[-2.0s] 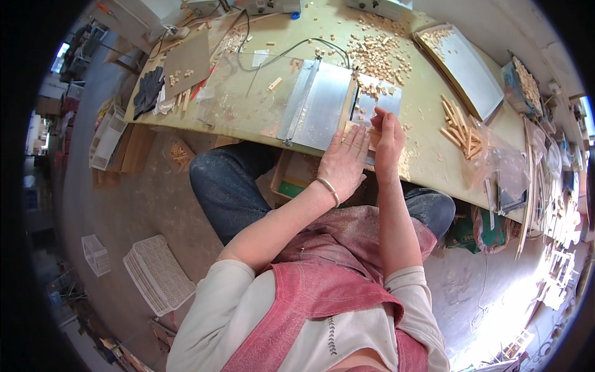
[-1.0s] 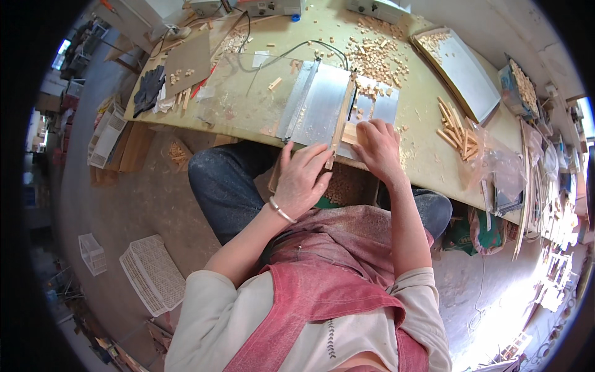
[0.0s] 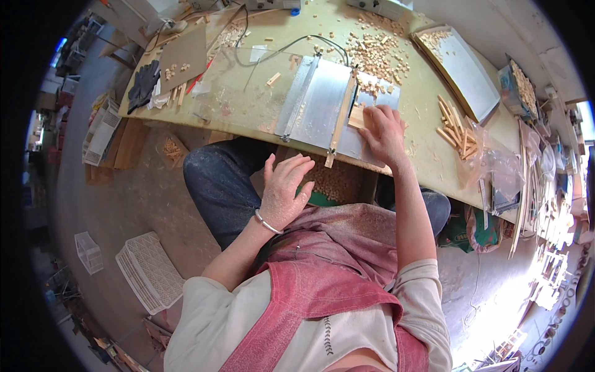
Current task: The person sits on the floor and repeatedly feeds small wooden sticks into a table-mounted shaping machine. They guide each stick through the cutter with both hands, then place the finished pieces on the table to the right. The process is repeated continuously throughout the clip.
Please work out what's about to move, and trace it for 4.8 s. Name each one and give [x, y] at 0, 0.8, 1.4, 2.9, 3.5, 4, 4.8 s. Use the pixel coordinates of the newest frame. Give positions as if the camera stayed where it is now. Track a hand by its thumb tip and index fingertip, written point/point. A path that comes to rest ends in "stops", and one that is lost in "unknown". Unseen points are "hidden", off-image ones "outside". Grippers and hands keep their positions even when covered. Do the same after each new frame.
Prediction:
row of wooden sticks held side by side: [360, 117] [359, 126] [360, 120] [352, 127] [354, 118] [357, 108] [349, 130]
right hand: [363, 131]/[367, 111] [363, 139]/[365, 119] [363, 132]/[366, 112] [355, 141]/[358, 119] [356, 131]/[361, 110] [359, 121]/[363, 101] [351, 144]/[354, 124]

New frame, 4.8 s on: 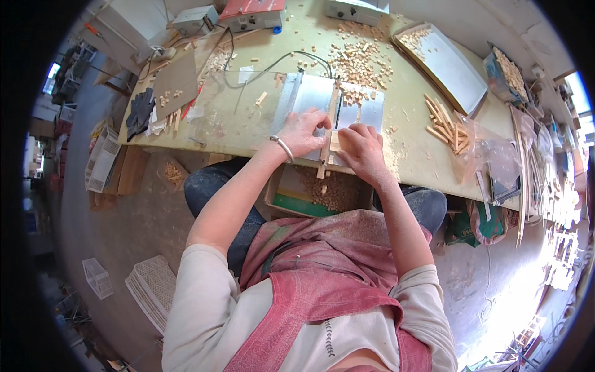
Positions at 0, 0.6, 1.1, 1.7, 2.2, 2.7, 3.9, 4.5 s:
row of wooden sticks held side by side: [338, 140] [343, 139] [345, 124] [352, 121] [341, 140] [344, 127] [340, 140] [342, 125]
left hand: [328, 145]/[326, 132] [328, 145]/[328, 128] [331, 130]/[330, 113] [330, 137]/[331, 119] [328, 145]/[328, 127] [329, 133]/[329, 117] [326, 145]/[327, 127] [330, 131]/[330, 115]
right hand: [342, 154]/[342, 134] [352, 152]/[355, 132] [354, 137]/[357, 118] [358, 133]/[361, 115] [348, 151]/[351, 133] [350, 139]/[352, 120] [344, 152]/[345, 132] [346, 137]/[349, 117]

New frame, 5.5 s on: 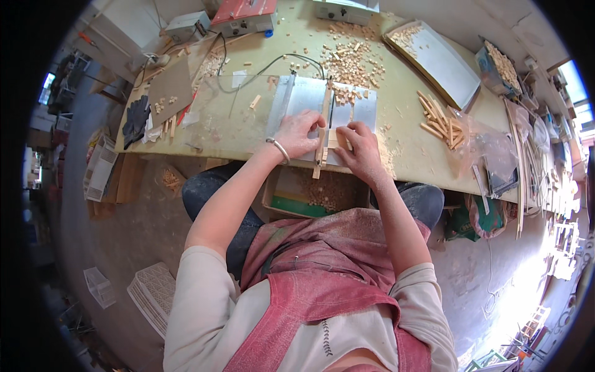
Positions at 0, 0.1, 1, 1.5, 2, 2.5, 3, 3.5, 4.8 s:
row of wooden sticks held side by side: [336, 139] [336, 139] [335, 136] [337, 121] [341, 114] [332, 140] [333, 133] [334, 120] [330, 139]
left hand: [321, 144]/[320, 130] [321, 143]/[319, 128] [323, 144]/[321, 126] [324, 130]/[324, 113] [325, 125]/[324, 109] [319, 145]/[318, 128] [320, 140]/[321, 123] [322, 128]/[323, 110] [322, 150]/[321, 130]
right hand: [338, 150]/[340, 131] [338, 150]/[340, 130] [342, 148]/[344, 128] [344, 133]/[346, 115] [346, 125]/[348, 107] [337, 152]/[339, 133] [337, 145]/[339, 125] [338, 132]/[341, 113] [332, 152]/[336, 130]

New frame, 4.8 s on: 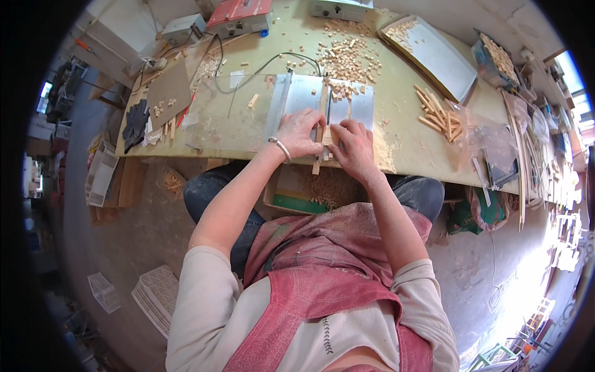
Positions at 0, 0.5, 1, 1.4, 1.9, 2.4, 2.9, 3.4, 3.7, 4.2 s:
row of wooden sticks held side by side: [328, 135] [331, 135] [330, 135] [332, 125] [333, 113] [337, 124] [328, 135] [329, 122] [330, 114] [340, 129]
left hand: [321, 146]/[320, 126] [323, 146]/[320, 126] [319, 144]/[319, 126] [320, 135]/[320, 117] [322, 123]/[321, 105] [319, 149]/[320, 130] [318, 144]/[318, 125] [320, 131]/[320, 114] [321, 123]/[321, 107] [318, 141]/[319, 123]
right hand: [331, 148]/[334, 126] [326, 150]/[343, 123] [340, 147]/[340, 127] [341, 137]/[340, 118] [340, 124]/[341, 106] [344, 136]/[344, 119] [336, 146]/[335, 126] [336, 133]/[336, 114] [337, 125]/[337, 107] [344, 140]/[347, 121]

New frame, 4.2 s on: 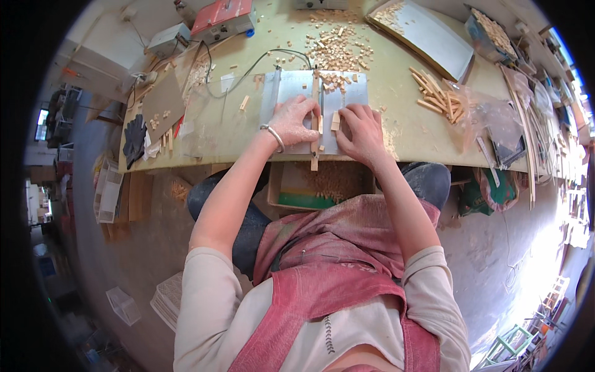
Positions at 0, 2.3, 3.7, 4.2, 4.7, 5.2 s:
row of wooden sticks held side by side: [336, 121] [343, 135] [321, 123] [321, 111] [319, 103] hidden
left hand: [315, 136]/[314, 117] [166, 122]/[157, 121] [316, 135]/[314, 116] [316, 122]/[312, 104] [317, 115]/[313, 96] [312, 156]/[313, 136]
right hand: [341, 132]/[342, 113] [348, 147]/[348, 125] [388, 142]/[395, 123] [396, 143]/[404, 127] [396, 142]/[404, 127] [401, 137]/[406, 125]

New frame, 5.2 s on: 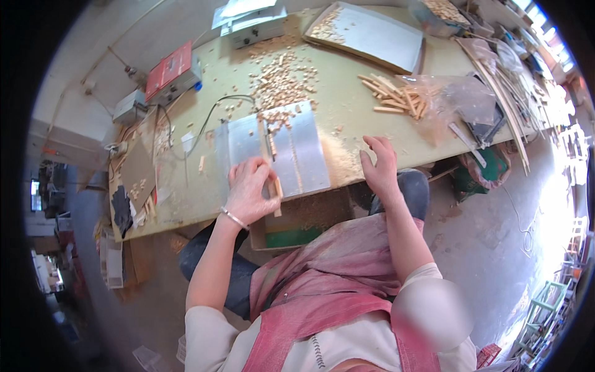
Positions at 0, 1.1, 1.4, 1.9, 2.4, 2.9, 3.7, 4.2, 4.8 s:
single wooden stick: hidden [266, 155] [260, 170] [261, 140] [283, 83] [339, 79] stops
handful of loose wooden sticks: hidden hidden hidden hidden hidden [376, 86] [358, 98] [355, 98] [343, 96]
left hand: [277, 198]/[272, 179] [194, 247]/[186, 239] [200, 247]/[196, 242] [203, 247]/[199, 243] [204, 243]/[200, 240] [204, 245]/[201, 241] stops
right hand: [366, 152]/[369, 138] [311, 149]/[309, 148] [313, 162]/[309, 161] [306, 138]/[307, 138] [315, 93]/[315, 90] [366, 90]/[378, 79] [364, 100]/[365, 91] [359, 102]/[362, 100] [330, 104]/[342, 91]

